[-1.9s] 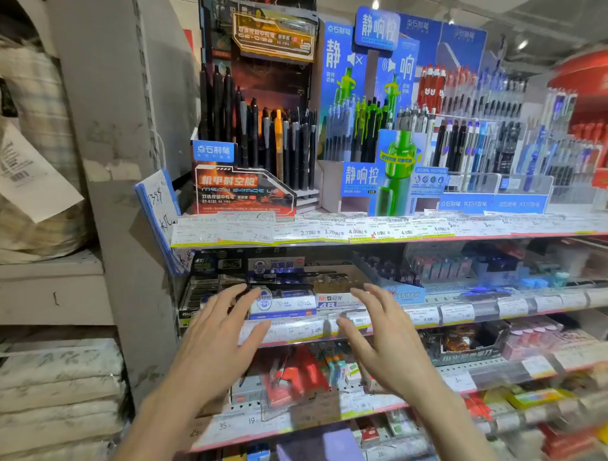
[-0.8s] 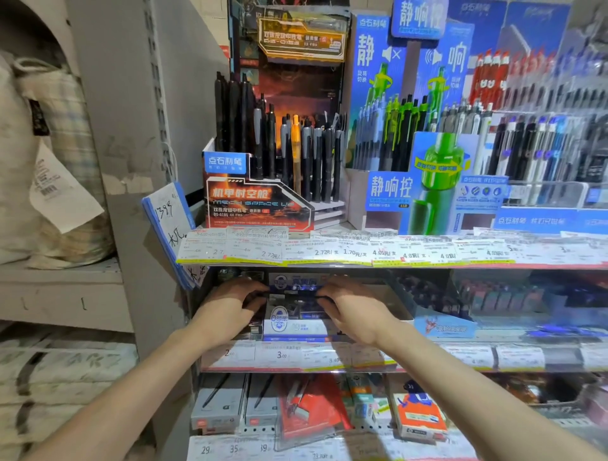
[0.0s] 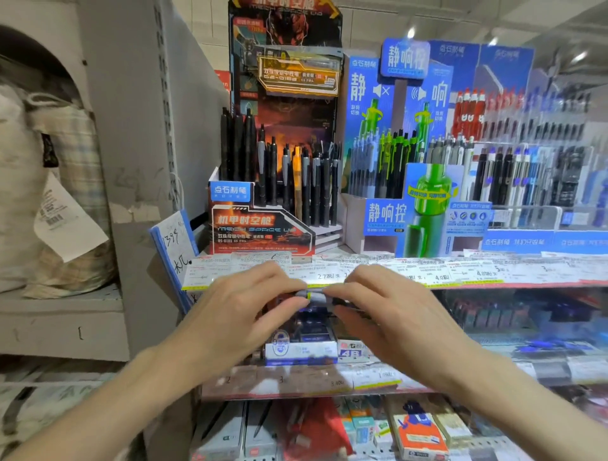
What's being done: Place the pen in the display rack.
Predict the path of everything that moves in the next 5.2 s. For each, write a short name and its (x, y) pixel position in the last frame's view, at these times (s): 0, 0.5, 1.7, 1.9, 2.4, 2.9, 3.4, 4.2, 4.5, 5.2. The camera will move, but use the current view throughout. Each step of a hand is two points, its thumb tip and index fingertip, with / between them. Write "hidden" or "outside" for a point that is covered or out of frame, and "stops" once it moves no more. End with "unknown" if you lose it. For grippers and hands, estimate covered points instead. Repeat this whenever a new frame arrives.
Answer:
black pen with gray clip: (327, 300) (347, 213) (317, 184) (318, 181) (324, 186) stops
black pen with gray clip: hidden hidden hidden hidden hidden (355, 323) (338, 315) (319, 323) (328, 336) (343, 264)
left hand: (303, 299)/(307, 284) (297, 236)/(297, 209) (292, 239)/(295, 211) (292, 239)/(295, 210) (281, 243)/(284, 224) (284, 348)/(285, 336) (283, 335)/(267, 348) (286, 329)/(283, 311) (297, 337)/(296, 333) (312, 258)/(313, 245)
right hand: (339, 305)/(329, 288) (342, 198)/(345, 194) (311, 197)/(315, 203) (311, 197)/(313, 202) (326, 229)/(333, 207) (380, 347)/(377, 340) (345, 324)/(341, 310) (353, 328)/(344, 321) (362, 339)/(354, 330) (337, 267)/(332, 259)

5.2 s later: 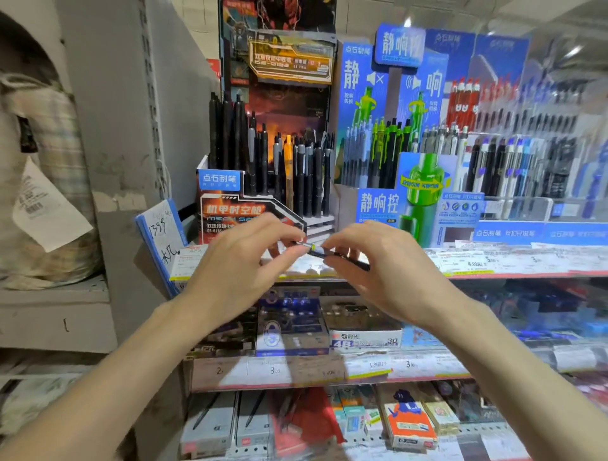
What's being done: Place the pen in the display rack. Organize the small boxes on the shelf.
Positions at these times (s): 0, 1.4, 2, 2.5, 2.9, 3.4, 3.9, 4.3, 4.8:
black pen with gray clip: (334, 255) (326, 184) (326, 180) stops
small blue eraser box: hidden hidden hidden hidden hidden hidden (301, 316) (297, 313) (295, 301)
small black eraser box: hidden hidden hidden hidden hidden (275, 316) (275, 316) (273, 314) (246, 308)
small black eraser box: hidden hidden hidden hidden hidden hidden (242, 305) (237, 307) (224, 332)
left hand: (303, 248)/(303, 235) (285, 225)/(282, 199) (284, 224)/(280, 198) (252, 262)/(253, 243) (274, 350)/(276, 331) (267, 342)/(258, 327) (255, 339)/(242, 320) (253, 342)/(236, 303) (216, 348)/(214, 333)
right hand: (328, 257)/(323, 249) (314, 181)/(317, 176) (310, 193)/(316, 208) (335, 256)/(340, 238) (358, 351)/(359, 341) (349, 338)/(349, 341) (312, 318)/(314, 316) (282, 321)/(281, 320) (275, 307)/(271, 304)

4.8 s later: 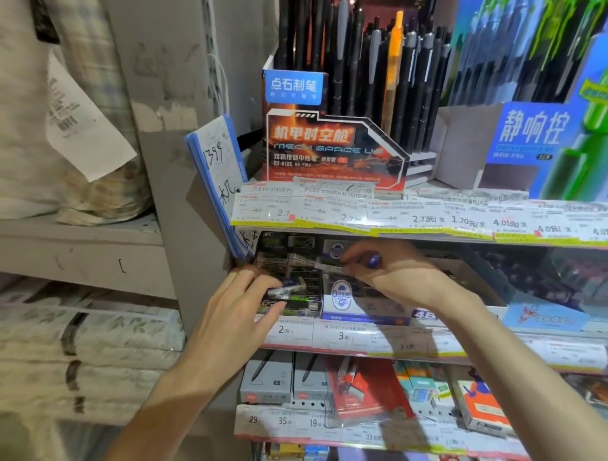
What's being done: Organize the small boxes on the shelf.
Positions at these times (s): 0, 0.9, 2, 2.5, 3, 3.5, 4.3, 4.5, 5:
small blue eraser box: (371, 259) (337, 283) (360, 263) hidden hidden hidden hidden hidden hidden
small black eraser box: (310, 263) (296, 297) (302, 295) (302, 295) (302, 295) hidden hidden hidden hidden
small black eraser box: (287, 288) (273, 299) hidden hidden hidden hidden hidden hidden hidden
small black eraser box: hidden hidden (335, 267) (315, 281) (305, 284) (304, 278) (302, 285) (301, 284) (306, 283)
left hand: (278, 305)/(276, 289) (278, 305)/(278, 293) (279, 304)/(284, 290) (280, 305)/(283, 288) (278, 305)/(283, 290) (280, 301)/(285, 290) (279, 303)/(287, 291) (283, 303)/(289, 289) (298, 302)/(295, 293)
right hand: (346, 265)/(340, 261) (310, 293)/(307, 296) (348, 264)/(341, 262) (327, 269)/(317, 273) (316, 275)/(306, 277) (311, 269)/(308, 271) (307, 284)/(304, 286) (308, 283)/(304, 284) (415, 271)/(402, 272)

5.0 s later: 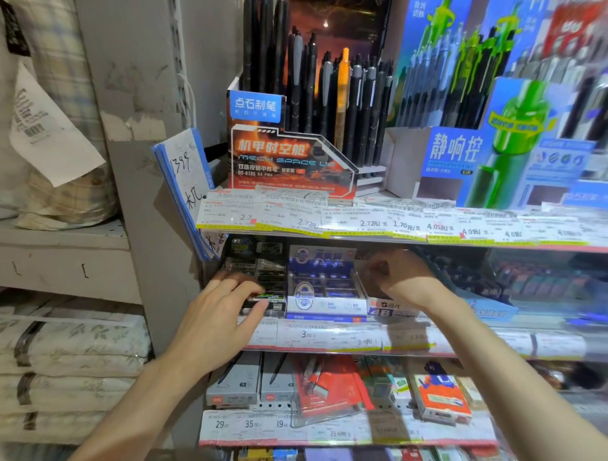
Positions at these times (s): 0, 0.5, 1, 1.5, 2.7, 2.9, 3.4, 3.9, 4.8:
small black eraser box: (378, 272) (389, 274) (332, 255) (262, 278) (272, 276) (272, 276) (272, 276) hidden hidden
small black eraser box: hidden (374, 274) (374, 274) (374, 274) (375, 269) (375, 268) (380, 271) (290, 264) (267, 271)
right hand: (373, 273)/(361, 274) (399, 285)/(383, 284) (328, 260)/(322, 255) (272, 275)/(263, 278) (340, 262)/(325, 258) (377, 277)/(365, 274) (376, 274)/(368, 271) (296, 262)/(288, 259) (275, 272)/(261, 273)

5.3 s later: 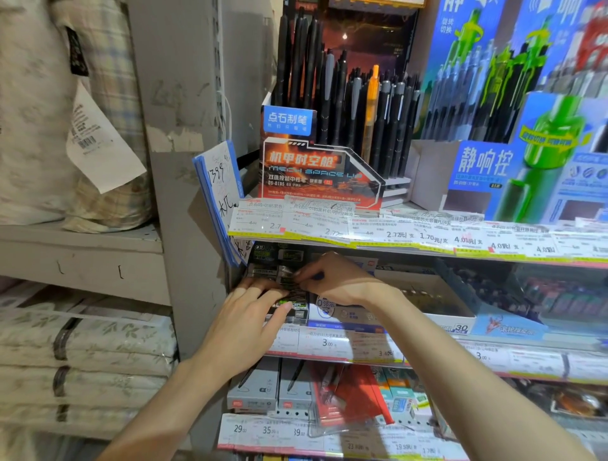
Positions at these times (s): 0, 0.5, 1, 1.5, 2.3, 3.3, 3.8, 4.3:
small blue eraser box: hidden (254, 289) (254, 286) (273, 267) (358, 286) (358, 293) stops
left hand: (285, 303)/(285, 298) (232, 298)/(234, 283) (225, 302)/(232, 282) (230, 299)/(235, 283) (311, 311)/(306, 300) (311, 309)/(307, 296) (311, 314)/(306, 298) (337, 401)/(344, 385)
right hand: (303, 281)/(292, 282) (300, 281)/(291, 273) (267, 291)/(248, 291) (277, 272)/(265, 261) (362, 281)/(353, 280) (359, 291)/(352, 295) (381, 320)/(386, 301) (468, 412)/(460, 392)

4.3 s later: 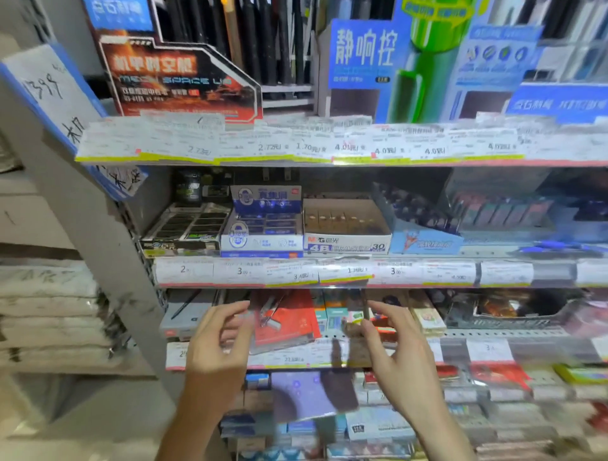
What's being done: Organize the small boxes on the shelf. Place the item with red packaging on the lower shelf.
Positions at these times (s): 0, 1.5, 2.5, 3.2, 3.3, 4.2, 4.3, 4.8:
red and clear stationery pouch: (283, 320) (320, 345) (532, 406) (546, 423) (537, 408) (506, 376) (508, 375) (498, 376)
left hand: (248, 322)/(252, 307) (283, 330)/(280, 320) (496, 397)/(490, 401) (553, 444)/(545, 420) (544, 441)/(536, 415) (498, 388)/(489, 371) (500, 389)/(493, 372) (495, 392)/(483, 369)
right hand: (366, 320)/(365, 304) (367, 364)/(357, 339) (599, 442)/(590, 419) outside/(579, 455) (570, 449)/(566, 434) (525, 392)/(521, 380) (528, 393)/(523, 381) (515, 394)/(516, 378)

